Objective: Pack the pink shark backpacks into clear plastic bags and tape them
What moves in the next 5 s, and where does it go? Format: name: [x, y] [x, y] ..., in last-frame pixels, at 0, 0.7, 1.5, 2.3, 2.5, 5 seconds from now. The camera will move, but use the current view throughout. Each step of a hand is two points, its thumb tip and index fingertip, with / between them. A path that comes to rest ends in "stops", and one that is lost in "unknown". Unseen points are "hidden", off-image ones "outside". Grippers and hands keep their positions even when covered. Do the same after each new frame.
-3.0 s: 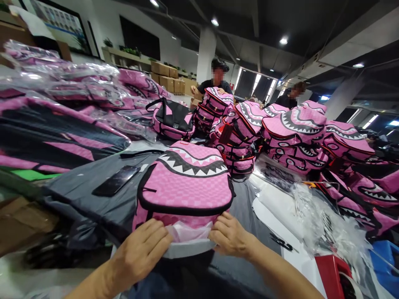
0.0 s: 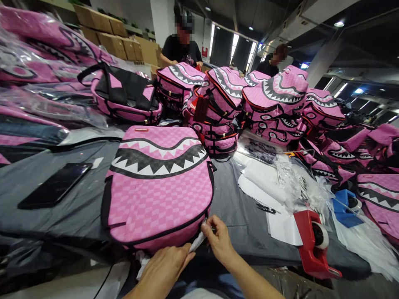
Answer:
translucent white wrapping sheet: [195, 243] [201, 236] [185, 254] [169, 256] [167, 256] hidden
left hand: [187, 252]/[186, 257] [184, 250]/[198, 246] [170, 258]/[182, 253] [139, 256]/[145, 258] [137, 258]/[142, 259] unknown
right hand: [202, 224]/[207, 230] [211, 216]/[208, 223] [182, 265]/[186, 243] [187, 254]/[194, 250] [182, 258]/[195, 249] unknown

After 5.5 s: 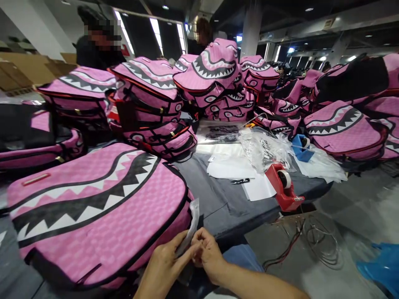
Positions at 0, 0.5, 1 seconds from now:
left hand: [197, 244]/[195, 234] [189, 241]/[195, 231] [187, 239]/[188, 222]
right hand: [192, 242]/[195, 246] [182, 236]/[185, 238] [190, 248]/[190, 246]

